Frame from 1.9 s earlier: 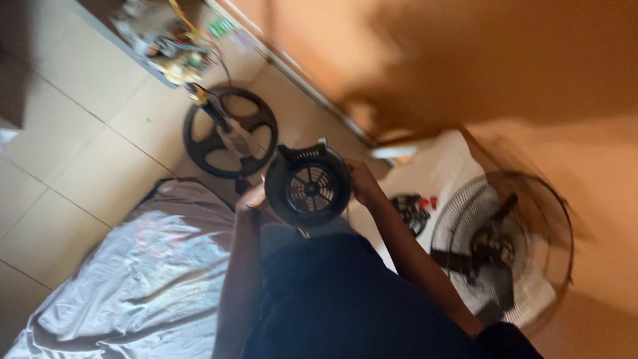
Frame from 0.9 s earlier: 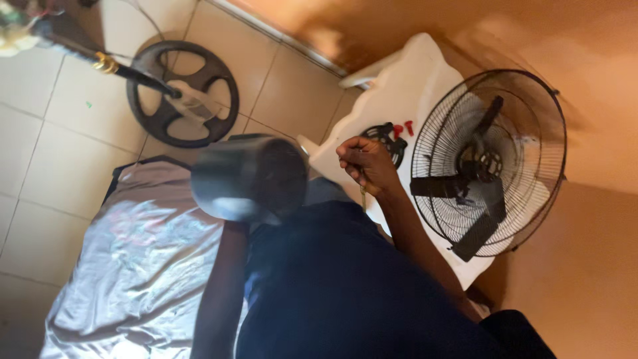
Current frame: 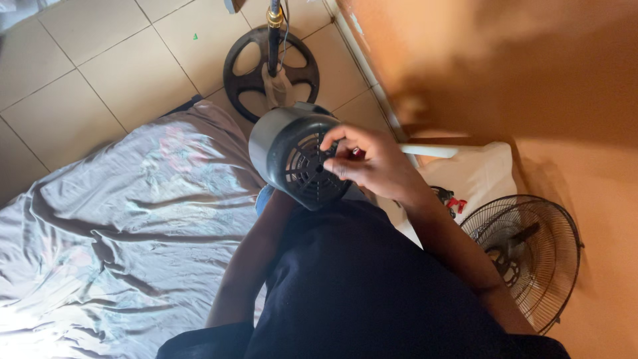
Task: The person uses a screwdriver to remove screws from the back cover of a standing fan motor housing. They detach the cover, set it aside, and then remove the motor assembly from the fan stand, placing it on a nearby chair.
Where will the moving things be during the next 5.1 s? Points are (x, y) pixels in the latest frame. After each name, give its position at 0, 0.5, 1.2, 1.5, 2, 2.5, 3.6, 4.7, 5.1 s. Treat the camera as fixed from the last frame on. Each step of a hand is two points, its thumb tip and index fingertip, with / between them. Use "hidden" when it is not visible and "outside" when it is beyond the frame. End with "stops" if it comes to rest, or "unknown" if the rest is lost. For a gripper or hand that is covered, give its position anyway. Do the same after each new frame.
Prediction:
black vented motor cover: (299, 157) (307, 148) (321, 150) (318, 151) (317, 150) (319, 152) (322, 150) (358, 133) (335, 143)
yellow screwdriver with red cap: (349, 153) (385, 172) (410, 163) (398, 163) (391, 169) (394, 172) (394, 169) (415, 183) (426, 134)
left hand: (311, 146)/(321, 133) (319, 144)/(331, 134) (330, 150)/(342, 143) (330, 148)/(343, 141) (334, 147)/(347, 142) (334, 146)/(347, 143) (333, 142)/(348, 143) (286, 118)/(310, 120) (285, 105)/(306, 109)
right hand: (331, 166)/(329, 153) (379, 179)/(377, 168) (418, 170)/(415, 158) (396, 170)/(398, 155) (379, 184)/(394, 163) (378, 183)/(393, 166) (381, 183)/(394, 165) (394, 142)/(393, 120) (414, 135)/(416, 117)

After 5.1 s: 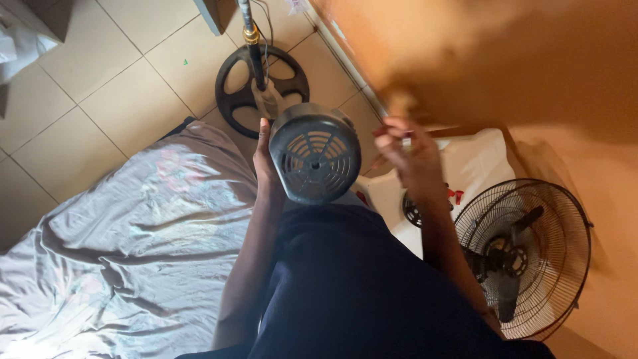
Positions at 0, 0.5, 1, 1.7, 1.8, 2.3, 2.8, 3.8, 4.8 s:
black vented motor cover: (314, 154) (310, 140) (309, 131) (309, 136) (309, 136) (307, 135) (308, 138) (319, 140) (475, 178)
yellow screwdriver with red cap: (395, 138) (365, 153) (348, 160) (353, 182) (349, 180) (354, 179) (350, 184) hidden hidden
left hand: (259, 124)/(281, 124) (243, 119)/(269, 116) (235, 108)/(264, 106) (237, 110)/(264, 108) (238, 110)/(264, 108) (237, 111)/(264, 109) (240, 110)/(266, 109) (267, 114)/(285, 114) (482, 161)/(469, 152)
right hand: (382, 140)/(384, 121) (384, 159)/(375, 147) (339, 177)/(341, 154) (344, 202)/(352, 175) (341, 203)/(347, 175) (345, 200)/(353, 174) (340, 212)/(347, 184) (435, 159)/(414, 130) (499, 189)/(512, 188)

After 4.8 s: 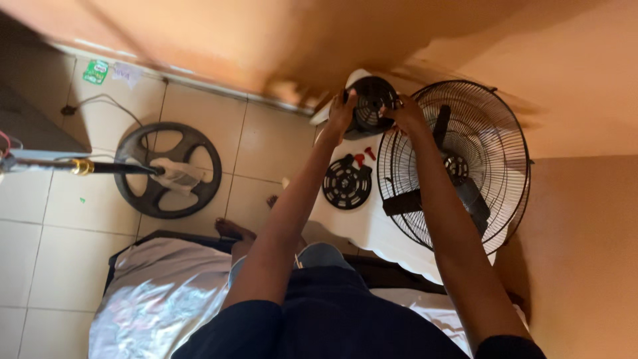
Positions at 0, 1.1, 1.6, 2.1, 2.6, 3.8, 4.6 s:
black vented motor cover: (370, 104) (358, 92) stops
yellow screwdriver with red cap: hidden hidden (106, 175) (66, 130) hidden outside outside
fan stand with round black base: (145, 170) (145, 170) (87, 160) (41, 173) outside outside outside
left hand: (353, 94)/(342, 89) (177, 162)/(179, 144) outside outside outside outside outside
right hand: (380, 111)/(395, 98) (278, 82)/(279, 86) (65, 177)/(69, 175) (24, 118)/(26, 114) outside outside outside

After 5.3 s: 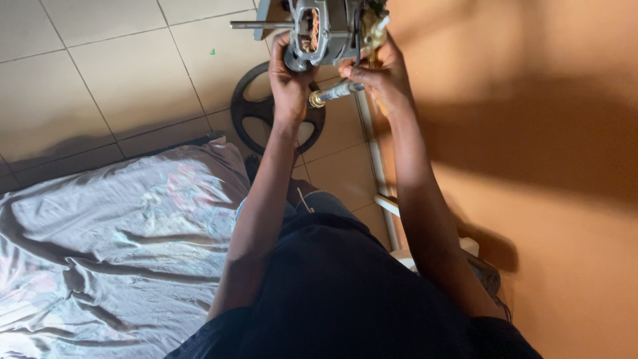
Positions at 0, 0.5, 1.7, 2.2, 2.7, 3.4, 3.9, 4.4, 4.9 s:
yellow screwdriver with red cap: (375, 66) (395, 47) (373, 77) (401, 97) (379, 110) (501, 120) (517, 78) (424, 15) (432, 17)
metal fan motor assembly with wires: (331, 30) (321, 27) (316, 36) (323, 29) (340, 17) (490, 56) (475, 76) (386, 5) (386, 28)
fan stand with round black base: (303, 104) (303, 104) (299, 94) (312, 107) (314, 106) (317, 102) stops
left hand: (318, 63)/(300, 39) (313, 63)/(294, 41) (310, 73)/(287, 39) (315, 70)/(295, 35) (327, 50)/(309, 10) (447, 88)/(449, 53) (418, 117)/(439, 81) (375, 77)/(372, 46) (367, 91)/(366, 61)
right hand: (345, 72)/(356, 42) (364, 49)/(375, 33) (356, 86)/(358, 77) (391, 103)/(387, 94) (381, 111)/(368, 113) (527, 104)/(527, 85) (512, 63)/(499, 47) outside outside

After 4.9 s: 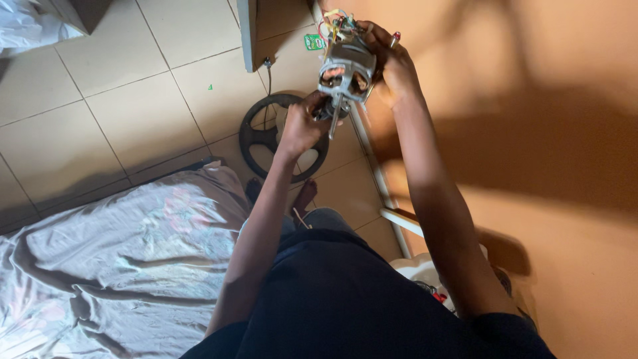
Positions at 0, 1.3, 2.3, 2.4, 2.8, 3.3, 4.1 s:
yellow screwdriver with red cap: (389, 52) (383, 64) (431, 181) (436, 193) (431, 214) (417, 250) (396, 251)
metal fan motor assembly with wires: (348, 66) (343, 90) (331, 57) (332, 53) (328, 52) (353, 66) (359, 80)
fan stand with round black base: (285, 136) (285, 136) (332, 154) (334, 154) (352, 154) (359, 163) (359, 163)
left hand: (339, 123)/(334, 97) (334, 129)/(329, 107) (343, 113)/(341, 94) (342, 96)/(340, 87) (343, 92)/(340, 80) (318, 75)/(345, 70) (350, 87)/(347, 76)
right hand: (370, 35)/(360, 26) (357, 60)/(349, 43) (437, 152)/(426, 145) (438, 174)/(426, 165) (431, 197)/(420, 190) (415, 227)/(405, 221) (393, 230)/(385, 226)

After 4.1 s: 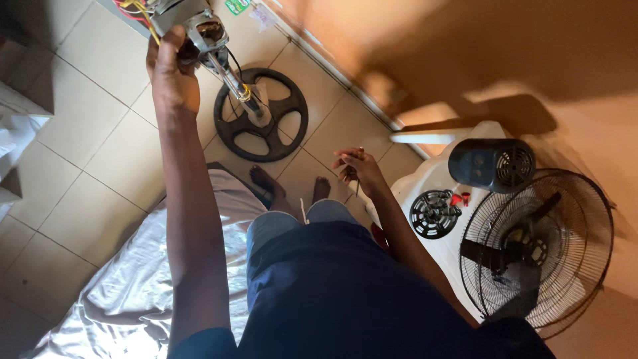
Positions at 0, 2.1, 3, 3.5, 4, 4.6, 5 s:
yellow screwdriver with red cap: (359, 175) hidden hidden hidden hidden hidden (237, 8)
metal fan motor assembly with wires: (184, 22) (193, 34) (183, 29) (196, 32) (190, 40) (186, 36) (173, 40)
fan stand with round black base: (255, 108) (181, 120) (171, 118) (187, 119) (190, 121) (191, 126) (214, 112)
left hand: (175, 35)/(174, 25) (212, 59)/(184, 43) (202, 58)/(181, 43) (212, 52)/(189, 37) (206, 53)/(184, 39) (207, 55)/(183, 41) (208, 73)/(184, 48)
right hand: (346, 156)/(338, 155) (190, 18)/(204, 4) (186, 18)/outside (195, 31)/(203, 9) (182, 30)/(199, 24) (181, 39)/(193, 25) (211, 29)/(220, 9)

